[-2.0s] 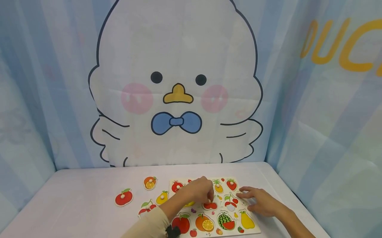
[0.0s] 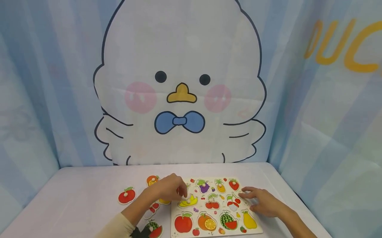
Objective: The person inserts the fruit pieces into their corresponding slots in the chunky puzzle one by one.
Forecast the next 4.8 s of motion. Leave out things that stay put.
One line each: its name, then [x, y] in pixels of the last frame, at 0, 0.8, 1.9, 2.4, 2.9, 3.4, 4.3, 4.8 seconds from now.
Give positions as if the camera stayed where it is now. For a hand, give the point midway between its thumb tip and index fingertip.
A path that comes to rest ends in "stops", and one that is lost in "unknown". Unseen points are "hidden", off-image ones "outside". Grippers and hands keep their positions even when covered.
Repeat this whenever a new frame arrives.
red and white lychee puzzle piece: [152, 209] [150, 210] [151, 209] [154, 207] [159, 206] [169, 205] [190, 202] [205, 202]
left hand: [186, 198] [156, 205] [154, 204] [158, 203] [163, 202] [173, 201] [192, 199] [207, 198]

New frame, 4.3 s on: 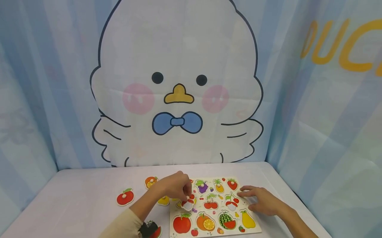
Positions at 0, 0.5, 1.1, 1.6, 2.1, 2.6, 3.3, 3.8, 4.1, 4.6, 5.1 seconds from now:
red and white lychee puzzle piece: [188, 202] [203, 202] [217, 202] [227, 202] [231, 203] stops
left hand: [191, 199] [206, 198] [219, 198] [227, 199] [232, 198] [233, 199] [234, 199] [229, 198] [222, 197] [202, 195] [176, 194]

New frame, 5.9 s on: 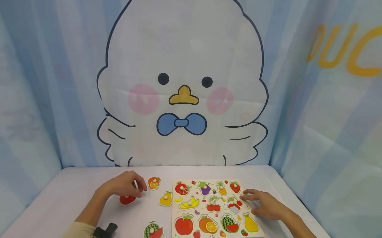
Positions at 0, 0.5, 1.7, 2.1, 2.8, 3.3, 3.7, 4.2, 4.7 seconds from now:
red apple puzzle piece: [128, 198] [128, 197] [133, 197] [141, 200] [159, 206] [167, 210] [173, 216] [180, 223] [184, 225]
left hand: [146, 193] [134, 195] [135, 195] [143, 198] [160, 203] [168, 207] [174, 213] [182, 220] [186, 222]

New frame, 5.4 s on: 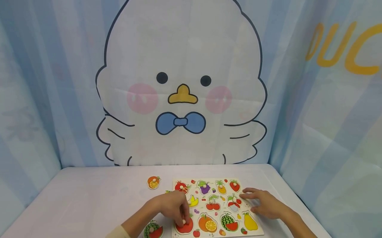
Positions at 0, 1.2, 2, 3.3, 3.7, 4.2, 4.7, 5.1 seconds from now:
orange fruit puzzle piece: [153, 182] hidden [153, 183] [150, 185] [152, 186] [155, 187] [160, 190] [167, 194]
left hand: [187, 222] [177, 190] [159, 179] [154, 182] [156, 183] [158, 185] [165, 187] [172, 191]

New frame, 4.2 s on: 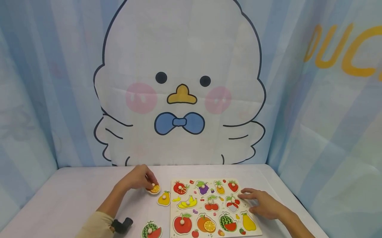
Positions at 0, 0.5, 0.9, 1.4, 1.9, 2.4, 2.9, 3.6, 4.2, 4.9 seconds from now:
orange fruit puzzle piece: [153, 188] [159, 191] [166, 195] [176, 202] [187, 210] [198, 218] [204, 224] stops
left hand: [157, 185] [163, 188] [170, 191] [180, 198] [190, 206] [201, 215] [206, 220] [210, 222] [210, 223] [192, 218]

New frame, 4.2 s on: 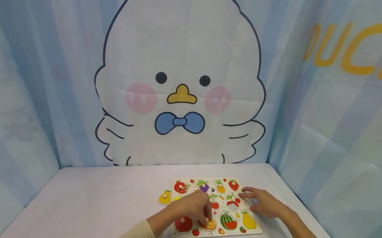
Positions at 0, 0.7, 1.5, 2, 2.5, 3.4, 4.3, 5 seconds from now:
watermelon puzzle piece: [154, 230] [154, 230] [153, 230] [153, 230] [155, 229] [182, 222] [198, 219] [208, 217]
left hand: [210, 221] [192, 216] [160, 223] [154, 228] [157, 226] [183, 219] [199, 216] [208, 214]

